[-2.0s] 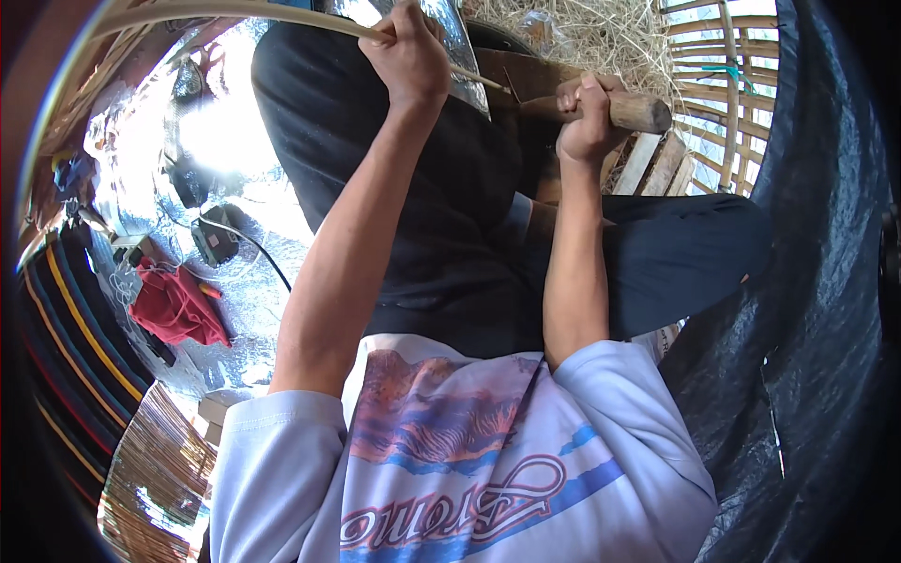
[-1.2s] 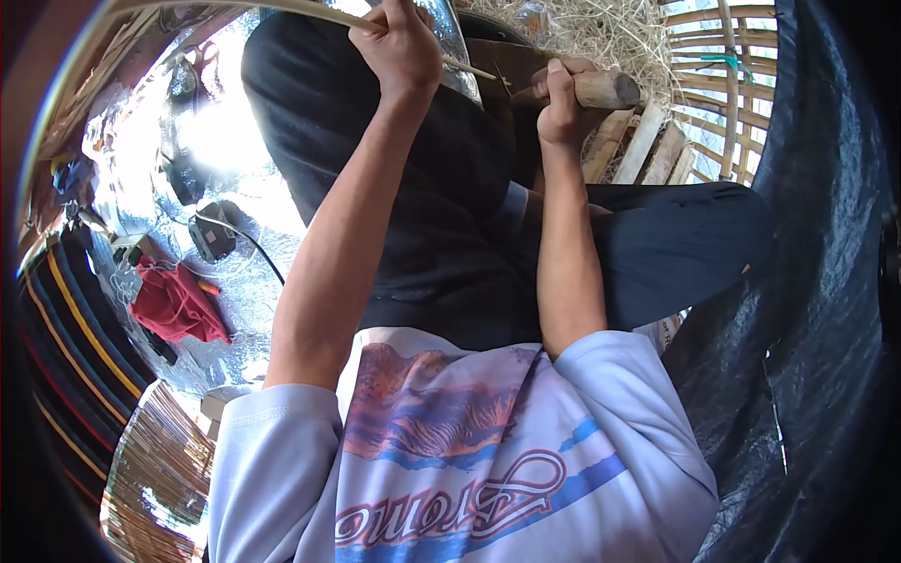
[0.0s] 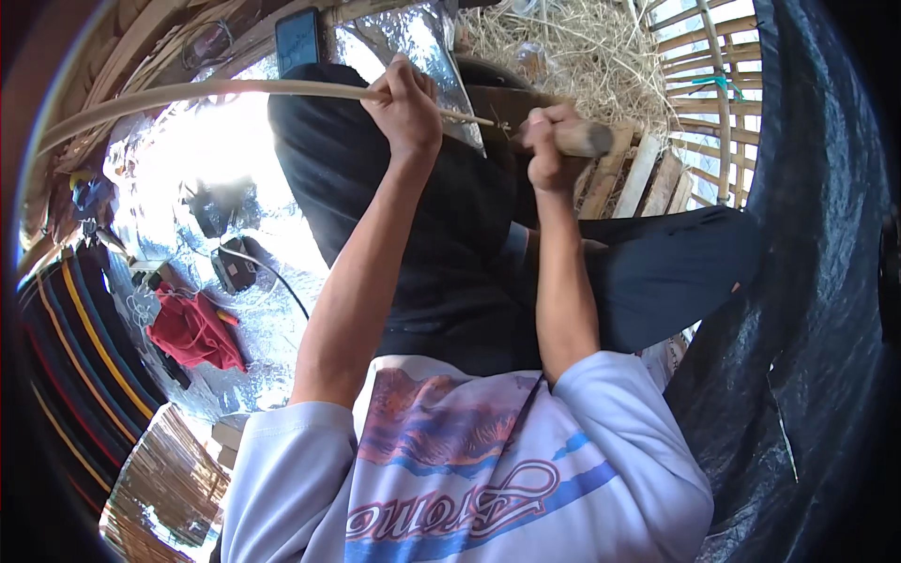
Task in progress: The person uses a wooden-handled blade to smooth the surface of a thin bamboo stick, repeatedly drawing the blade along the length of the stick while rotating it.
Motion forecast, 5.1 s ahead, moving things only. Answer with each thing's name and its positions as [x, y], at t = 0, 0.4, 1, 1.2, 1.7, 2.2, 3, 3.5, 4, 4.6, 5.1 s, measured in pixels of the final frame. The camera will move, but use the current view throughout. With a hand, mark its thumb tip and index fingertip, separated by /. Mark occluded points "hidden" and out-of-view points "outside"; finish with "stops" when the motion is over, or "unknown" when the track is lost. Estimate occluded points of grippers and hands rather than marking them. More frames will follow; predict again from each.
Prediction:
thin bamboo stick: [268, 86] [269, 81] [265, 93] [262, 90] [286, 84] [252, 113] [242, 126] [248, 125] [245, 118] [283, 196] [369, 280]
wooden-handled blade: [563, 137] [576, 134] [606, 128] [572, 121] [582, 116] [623, 123] [606, 115] [598, 109] [573, 107] [587, 106] [573, 109]
left hand: [393, 47]/[402, 90] [396, 45]/[404, 89] [388, 50]/[397, 92] [390, 50]/[397, 92] [390, 46]/[396, 90] [391, 55]/[398, 98] [396, 61]/[404, 104] [398, 63]/[401, 104] [396, 62]/[404, 106] [423, 101]/[418, 144] [472, 164]/[443, 191]
right hand: [537, 113]/[536, 123] [544, 107]/[543, 118] [588, 97]/[588, 108] [569, 98]/[572, 108] [583, 88]/[585, 99] [614, 96]/[618, 103] [595, 87]/[597, 99] [594, 85]/[601, 95] [563, 84]/[567, 95] [584, 79]/[589, 90] [555, 87]/[559, 105]

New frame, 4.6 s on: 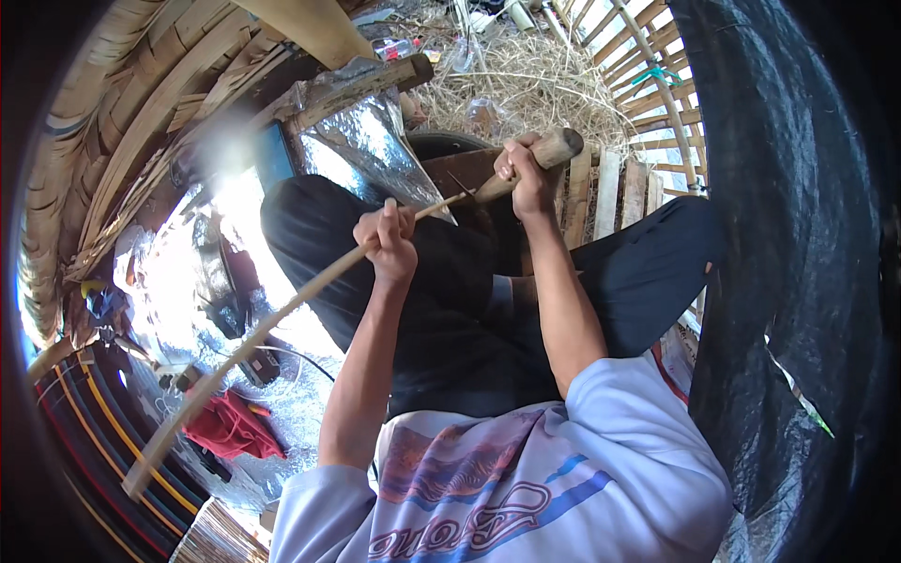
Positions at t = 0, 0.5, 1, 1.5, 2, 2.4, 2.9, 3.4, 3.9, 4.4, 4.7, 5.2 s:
thin bamboo stick: [293, 304] [376, 360] [377, 379] [349, 371] [338, 364] [325, 357] [307, 356] [303, 348] [280, 308] [255, 258] [255, 258] [256, 240]
wooden-handled blade: [525, 165] [512, 173] [529, 182] [527, 188] [523, 181] [512, 173] [511, 176] [535, 178] [519, 182] [508, 178] [522, 185] [522, 181]
left hand: [386, 204]/[392, 239] [437, 248]/[422, 275] [451, 247]/[430, 274] [440, 239]/[424, 267] [431, 237]/[428, 258] [417, 227]/[415, 255] [413, 222]/[413, 254] [408, 217]/[406, 252] [386, 202]/[394, 240] [370, 179]/[378, 219] [367, 179]/[376, 218] [358, 173]/[369, 209]
right hand: [516, 142]/[523, 150] [491, 159]/[499, 173] [486, 172]/[496, 187] [482, 177]/[494, 193] [483, 170]/[491, 184] [489, 163]/[494, 176] [488, 164]/[497, 177] [497, 159]/[502, 175] [492, 167]/[498, 184] [488, 162]/[492, 176] [498, 171]/[502, 183] [500, 163]/[504, 182]

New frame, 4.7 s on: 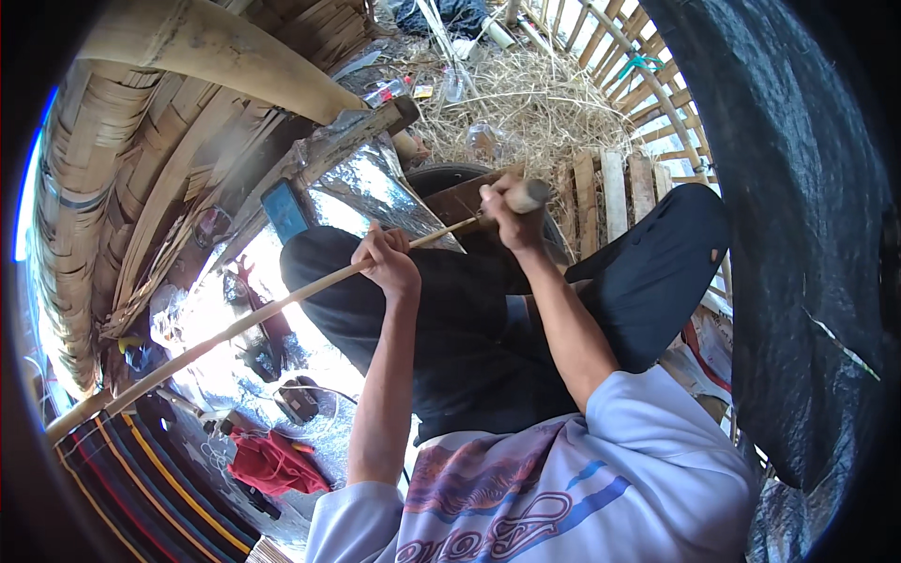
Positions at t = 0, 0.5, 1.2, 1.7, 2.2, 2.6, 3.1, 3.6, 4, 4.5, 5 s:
thin bamboo stick: [277, 305] [277, 290] [272, 275] [276, 278] [272, 274] [277, 276] [276, 278] [271, 266] [276, 271] [275, 275] [269, 254]
left hand: [369, 222]/[383, 257] [360, 219]/[376, 250] [352, 210]/[368, 240] [353, 211]/[369, 241] [355, 208]/[371, 240] [352, 209]/[368, 241] [357, 209]/[375, 242] [359, 206]/[374, 239] [353, 206]/[369, 238] [353, 210]/[370, 243] [357, 202]/[373, 235]

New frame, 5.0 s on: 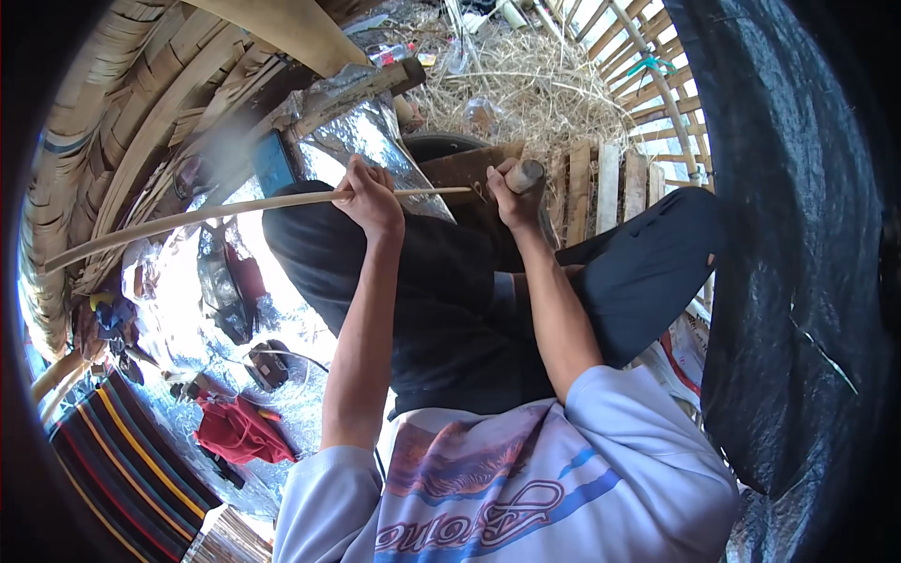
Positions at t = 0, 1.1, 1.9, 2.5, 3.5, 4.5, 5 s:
thin bamboo stick: [253, 205] [292, 262] [294, 167] [289, 177] [273, 297] [301, 281] [289, 264]
wooden-handled blade: [515, 182] [558, 216] [586, 231] [567, 216] [544, 210] [550, 208] [543, 205]
left hand: [353, 158]/[365, 194] [371, 193]/[366, 231] [334, 170]/[378, 164] [343, 163]/[380, 176] [373, 202]/[386, 241] [367, 199]/[388, 236] [367, 189]/[390, 225]
right hand: [494, 168]/[501, 185] [562, 190]/[561, 201] [587, 200]/[587, 210] [562, 185]/[557, 198] [536, 179]/[529, 196] [520, 174]/[518, 191] [524, 180]/[523, 197]

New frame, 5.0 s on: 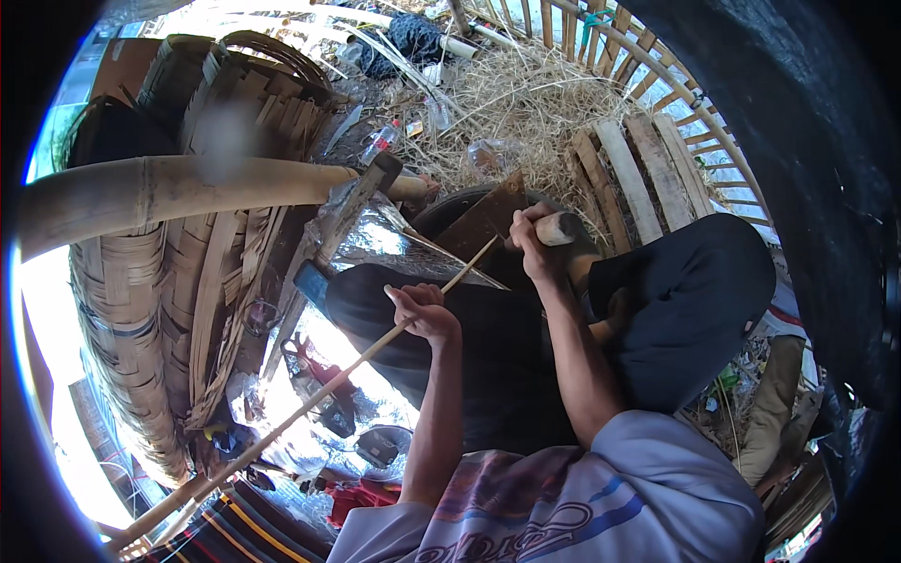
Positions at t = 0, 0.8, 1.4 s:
wooden-handled blade: [542, 232] [522, 249] [536, 248]
right hand: [513, 218]/[521, 234] [500, 236]/[511, 249] [510, 235]/[516, 247]

